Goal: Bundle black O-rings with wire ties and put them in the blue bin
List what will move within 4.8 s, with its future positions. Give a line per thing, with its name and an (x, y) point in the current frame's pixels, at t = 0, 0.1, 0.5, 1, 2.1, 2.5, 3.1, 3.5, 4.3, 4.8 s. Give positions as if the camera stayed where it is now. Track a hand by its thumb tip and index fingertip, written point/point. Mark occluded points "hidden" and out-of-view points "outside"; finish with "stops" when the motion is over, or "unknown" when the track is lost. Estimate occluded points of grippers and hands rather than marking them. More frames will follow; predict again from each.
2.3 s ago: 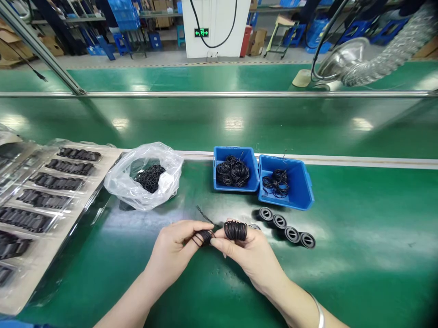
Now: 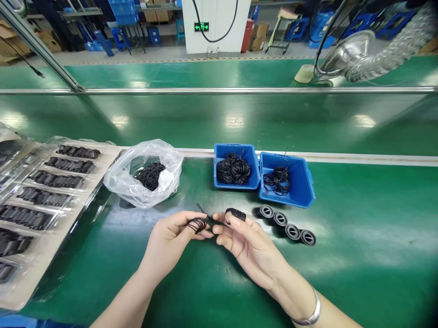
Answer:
bundle of black O-rings: (235, 215) (236, 216) (236, 221) (234, 225) (235, 222) (231, 227) (237, 215) (235, 219) (233, 227) (236, 215)
small bunch of black O-rings: (198, 224) (198, 223) (203, 231) (206, 233) (206, 234) (207, 233) (199, 224) (202, 223) (209, 232) (197, 220)
left hand: (202, 221)/(208, 219) (203, 221)/(208, 220) (203, 229)/(215, 225) (204, 232)/(218, 226) (205, 231)/(216, 226) (204, 232)/(217, 226) (200, 223)/(209, 225) (200, 224)/(210, 222) (204, 233)/(217, 225) (200, 219)/(204, 219)
right hand: (229, 218)/(222, 219) (230, 217)/(224, 218) (219, 228)/(218, 230) (215, 234)/(216, 239) (221, 226)/(222, 236) (211, 238)/(213, 243) (229, 216)/(220, 219) (226, 222)/(219, 224) (212, 239)/(213, 239) (229, 218)/(223, 219)

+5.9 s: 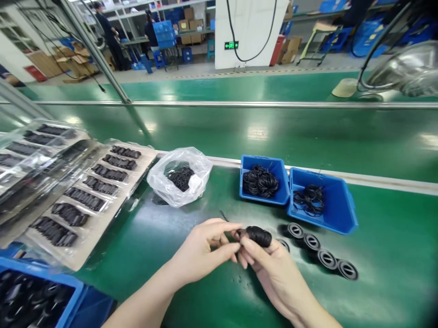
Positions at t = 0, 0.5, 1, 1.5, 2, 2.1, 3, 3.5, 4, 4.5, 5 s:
bundle of black O-rings: (259, 236) (255, 239) (255, 239) (254, 241) (255, 242) (254, 241) (269, 236) (263, 237) (263, 239) (261, 240) (267, 230)
small bunch of black O-rings: hidden hidden hidden (184, 171) (182, 166) (183, 166) (233, 237) (236, 240) (236, 247) (236, 246) (224, 232)
right hand: (244, 239)/(245, 252) (246, 245)/(236, 247) (245, 246)/(238, 248) (246, 250)/(237, 251) (246, 247)/(238, 251) (247, 248)/(237, 250) (249, 237)/(248, 247) (245, 246)/(245, 248) (249, 248)/(247, 253) (247, 252)/(243, 252) (256, 234)/(250, 239)

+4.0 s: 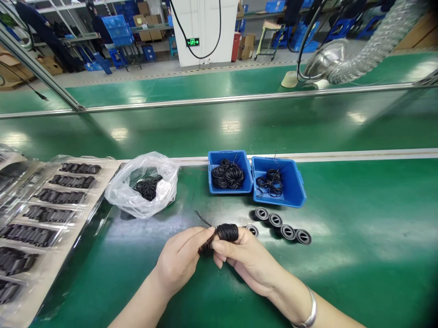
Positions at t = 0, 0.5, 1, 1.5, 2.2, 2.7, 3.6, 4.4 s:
bundle of black O-rings: (227, 232) (226, 233) (231, 222) (228, 231) (232, 221) (228, 230) (232, 218) (230, 223)
small bunch of black O-rings: (205, 246) (204, 246) (195, 233) (203, 240) (199, 233) (201, 240) (198, 232) (195, 239)
left hand: (200, 243)/(217, 231) (201, 242)/(217, 232) (195, 229)/(203, 222) (198, 237)/(214, 228) (196, 232)/(208, 222) (202, 237)/(215, 228) (196, 231)/(207, 221) (200, 235)/(211, 226)
right hand: (214, 244)/(215, 249) (213, 249)/(212, 250) (220, 229)/(217, 234) (210, 242)/(213, 247) (220, 225)/(216, 231) (211, 241)/(211, 246) (225, 221)/(216, 221) (218, 228)/(220, 240)

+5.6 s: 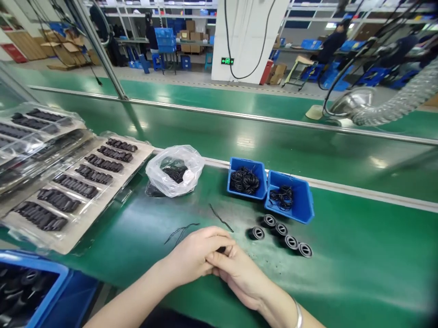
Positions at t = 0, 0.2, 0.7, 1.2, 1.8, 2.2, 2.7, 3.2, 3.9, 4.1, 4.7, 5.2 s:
bundle of black O-rings: (221, 250) (203, 255) (187, 255) (172, 242) (187, 240) (191, 238) (176, 235) (185, 234) (207, 236) (213, 234) (214, 240) (206, 251)
black wire tie: (220, 219) (220, 219) (220, 219) (219, 220) (209, 232) (209, 239) (238, 235) (238, 240) (231, 239) (232, 237) (230, 241) (229, 242)
left hand: (220, 260)/(238, 249) (215, 264)/(223, 253) (200, 257)/(205, 252) (188, 246)/(186, 245) (204, 239)/(201, 246) (207, 236)/(205, 240) (193, 237)/(192, 221) (199, 238)/(204, 220) (219, 250)/(220, 211) (210, 226)/(218, 201) (207, 232)/(226, 225) (204, 241)/(218, 240)
right hand: (205, 255)/(200, 253) (200, 270)/(189, 257) (186, 277)/(175, 261) (229, 227)/(226, 231) (207, 242)/(211, 246) (214, 238)/(215, 233) (230, 233)/(225, 239) (229, 237)/(222, 244) (223, 238)/(221, 245) (224, 237)/(223, 246) (224, 239)/(223, 250) (220, 246)/(219, 252)

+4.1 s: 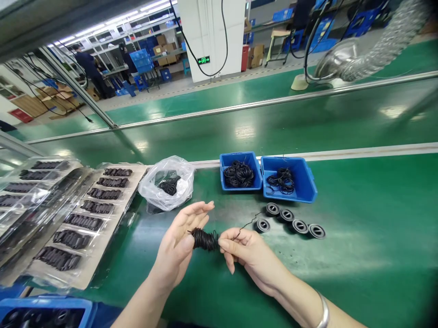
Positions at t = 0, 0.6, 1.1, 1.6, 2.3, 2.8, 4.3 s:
bundle of black O-rings: (205, 241) (210, 246) (206, 258) (202, 272) (197, 291) (199, 292) (213, 218)
black wire tie: (224, 240) (226, 243) (225, 244) (211, 265) (203, 279) (204, 271) (228, 212)
left hand: (193, 236)/(204, 206) (201, 240)/(219, 228) (199, 250)/(214, 245) (188, 260)/(206, 262) (179, 279)/(197, 284) (198, 274)/(207, 276) (165, 186)/(167, 185)
right hand: (220, 241)/(223, 249) (219, 243)/(223, 254) (216, 251)/(219, 257) (210, 273)/(221, 267) (208, 275)/(214, 274) (220, 285)/(200, 286) (222, 213)/(219, 216)

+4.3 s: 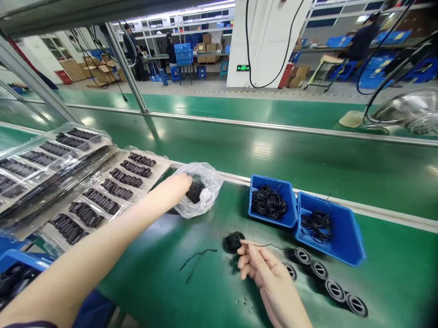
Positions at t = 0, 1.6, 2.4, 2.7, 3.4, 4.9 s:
bundle of black O-rings: (233, 242) (230, 227) stops
black wire tie: (257, 245) (236, 216) hidden hidden hidden hidden
handful of loose black O-rings: hidden (188, 180) (241, 257) (241, 258) (240, 265) (247, 262)
left hand: (189, 190)/(190, 189) (188, 179)/(191, 178) (237, 263)/(249, 259) (233, 268)/(249, 253) (230, 264)/(239, 256) (243, 269)/(250, 257)
right hand: (252, 246)/(243, 245) (238, 258)/(232, 261) (243, 265)/(237, 256) (246, 268)/(242, 258) (248, 276)/(247, 272) (249, 270)/(249, 268)

